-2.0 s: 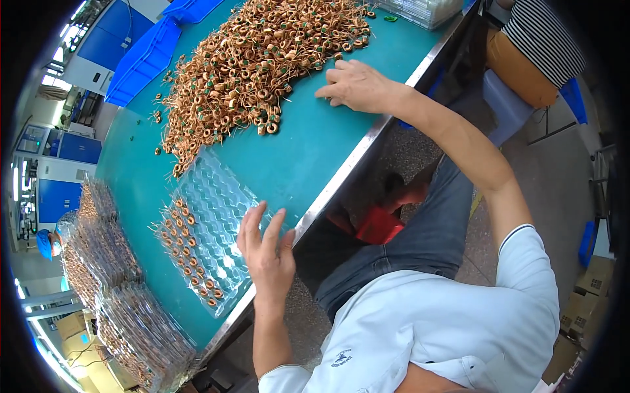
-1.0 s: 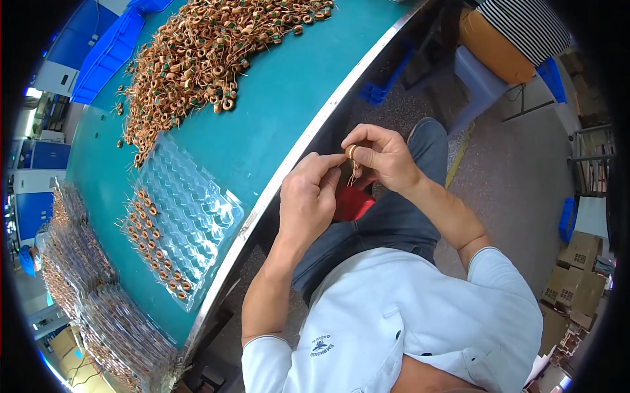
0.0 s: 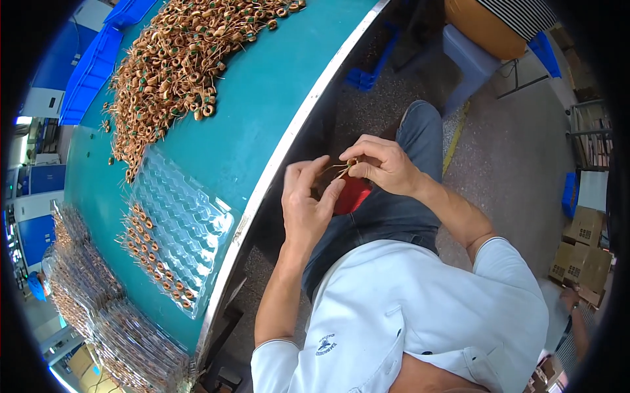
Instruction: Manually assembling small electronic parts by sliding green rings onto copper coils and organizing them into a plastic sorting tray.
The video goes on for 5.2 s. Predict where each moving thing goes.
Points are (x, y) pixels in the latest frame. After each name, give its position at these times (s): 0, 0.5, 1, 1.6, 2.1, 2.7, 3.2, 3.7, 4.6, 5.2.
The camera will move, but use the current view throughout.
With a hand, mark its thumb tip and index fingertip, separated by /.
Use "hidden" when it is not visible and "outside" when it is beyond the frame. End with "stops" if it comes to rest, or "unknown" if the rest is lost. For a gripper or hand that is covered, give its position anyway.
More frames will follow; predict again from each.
copper coil with green ring: (351, 162) (352, 172) (350, 179) (351, 177) (340, 182) (350, 203) (331, 185) (354, 192) (334, 187) (147, 249)
left hand: (339, 177)/(330, 165) (342, 184)/(337, 184) (339, 182)/(337, 183) (345, 178)/(328, 165) (337, 185)/(336, 174) (352, 207)/(354, 203) (328, 187)/(325, 174) (334, 195)/(335, 185) (337, 195)/(333, 182) (144, 250)/(144, 251)
right hand: (350, 170)/(345, 158) (350, 183)/(348, 167) (346, 188)/(348, 174) (354, 178)/(357, 176) (351, 192)/(348, 181) (343, 186)/(342, 187) (339, 192)/(333, 180) (356, 188)/(350, 189) (339, 191)/(334, 181) (201, 121)/(198, 102)

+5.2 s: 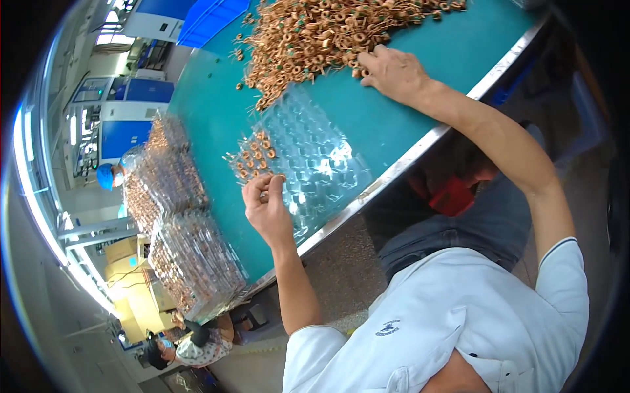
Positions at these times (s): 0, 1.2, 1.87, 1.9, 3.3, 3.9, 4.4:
copper coil with green ring: hidden (461, 161) (481, 188) (481, 188) (485, 193) (488, 182) (485, 193)
left hand: (276, 177)/(275, 179) (456, 174)/(452, 161) (464, 189)/(468, 196) (463, 188)/(467, 194) (476, 194)/(475, 190) (476, 179)/(471, 170) (485, 200)/(485, 196)
right hand: (367, 82)/(368, 64) (465, 152)/(460, 151) (479, 195)/(480, 183) (480, 195)/(481, 183) (483, 198)/(482, 184) (489, 190)/(492, 185) (491, 203)/(490, 189)

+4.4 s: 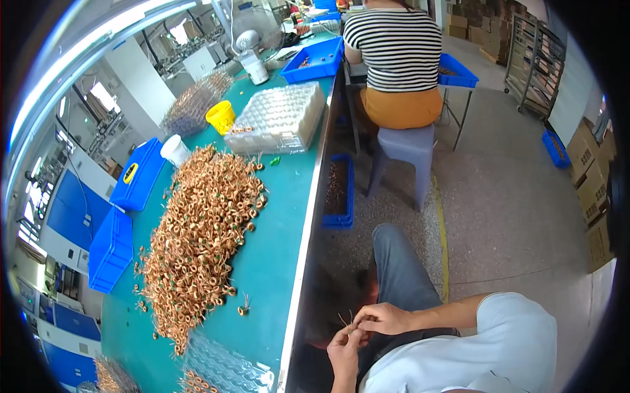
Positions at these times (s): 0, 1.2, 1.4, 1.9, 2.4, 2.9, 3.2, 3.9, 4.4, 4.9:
copper coil with green ring: (353, 326) outside outside outside hidden hidden hidden hidden hidden hidden
copper coil with green ring: (242, 310) (242, 310) (238, 311) (270, 302) (338, 335) (360, 332) (358, 327) (359, 331) (360, 325) (351, 342)
left hand: (358, 330)/(358, 326) outside outside outside (329, 347)/(324, 345) (342, 344)/(342, 343) (358, 339)/(333, 328) (344, 341)/(338, 334) (341, 335)/(333, 331) (354, 340)/(350, 335)
right hand: (360, 329)/(354, 321) (237, 323)/(228, 311) (235, 323)/(232, 314) (259, 305)/(253, 315) (335, 334)/(330, 339) (355, 335)/(351, 334) (353, 331)/(348, 328) (358, 340)/(352, 330) (355, 331)/(353, 322) (353, 334)/(348, 330)

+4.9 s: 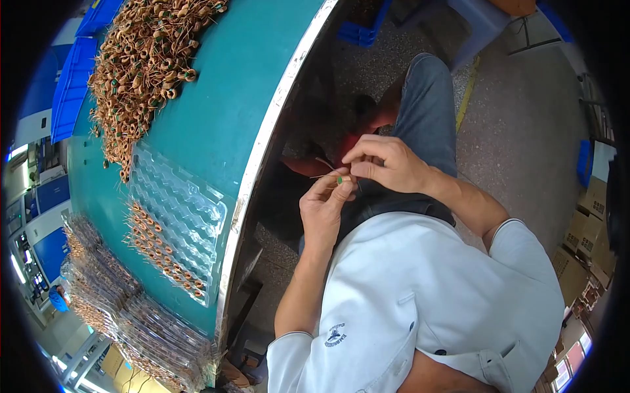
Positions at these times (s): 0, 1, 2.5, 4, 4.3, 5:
copper coil with green ring: (343, 180) (211, 270) hidden hidden hidden hidden
left hand: (352, 182)/(348, 170) (218, 266)/(210, 263) (339, 183)/(337, 175) (349, 176)/(347, 165) (343, 178)/(342, 169) (343, 176)/(347, 172)
right hand: (355, 171)/(350, 163) (175, 90)/(171, 74) (351, 180)/(347, 166) (357, 177)/(353, 162) (357, 178)/(355, 162) (356, 184)/(355, 168)

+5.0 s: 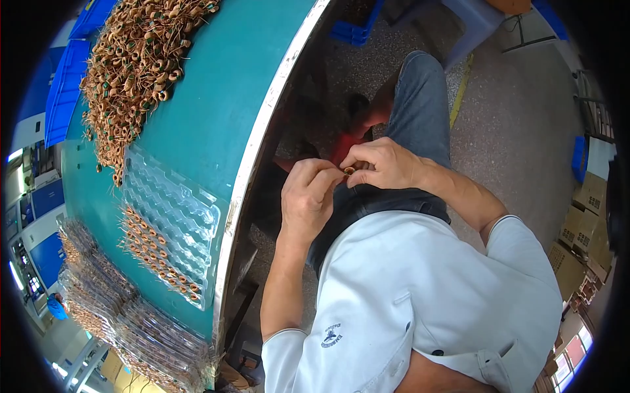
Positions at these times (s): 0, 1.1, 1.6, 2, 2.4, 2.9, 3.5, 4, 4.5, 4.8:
copper coil with green ring: (349, 171) (345, 173) (284, 213) (157, 300) (152, 283) hidden hidden hidden hidden hidden
copper coil with green ring: hidden hidden hidden hidden outside (315, 167) (347, 155) (346, 155) (347, 157) (350, 158)
left hand: (335, 175)/(339, 171) (342, 178)/(345, 172) (284, 215)/(287, 208) (175, 287)/(174, 294) (152, 275)/(152, 276) (300, 185)/(289, 168) (326, 174)/(334, 175) (324, 167)/(327, 168) (339, 166)/(338, 163) (339, 163)/(338, 160)
right hand: (349, 183)/(347, 167) (340, 159)/(341, 159) (281, 24)/(281, 32) outside outside (320, 171)/(310, 162) (351, 155)/(347, 149) (348, 156)/(346, 150) (352, 151)/(345, 157) (351, 164)/(344, 151)

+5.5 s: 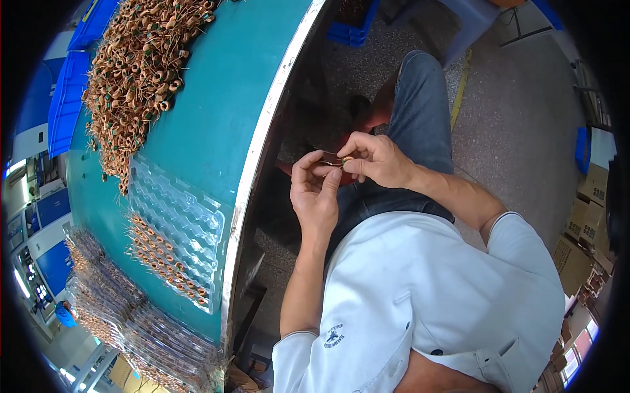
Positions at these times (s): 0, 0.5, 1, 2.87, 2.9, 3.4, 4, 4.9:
copper coil with green ring: (348, 161) (334, 171) (335, 186) hidden hidden hidden hidden hidden
copper coil with green ring: outside outside outside (320, 180) (323, 179) (340, 169) (352, 156) (349, 166)
left hand: (340, 170)/(323, 152) (341, 169)/(336, 157) (345, 192)/(342, 181) (299, 192)/(302, 184) (303, 189)/(308, 184) (314, 181)/(307, 173) (340, 172)/(328, 154) (332, 164)/(331, 163)
right hand: (345, 164)/(344, 159) (350, 172)/(344, 163) (331, 171)/(333, 168) (310, 182)/(304, 176) (316, 185)/(308, 178) (338, 175)/(337, 165) (354, 145)/(342, 149) (349, 179)/(350, 166)

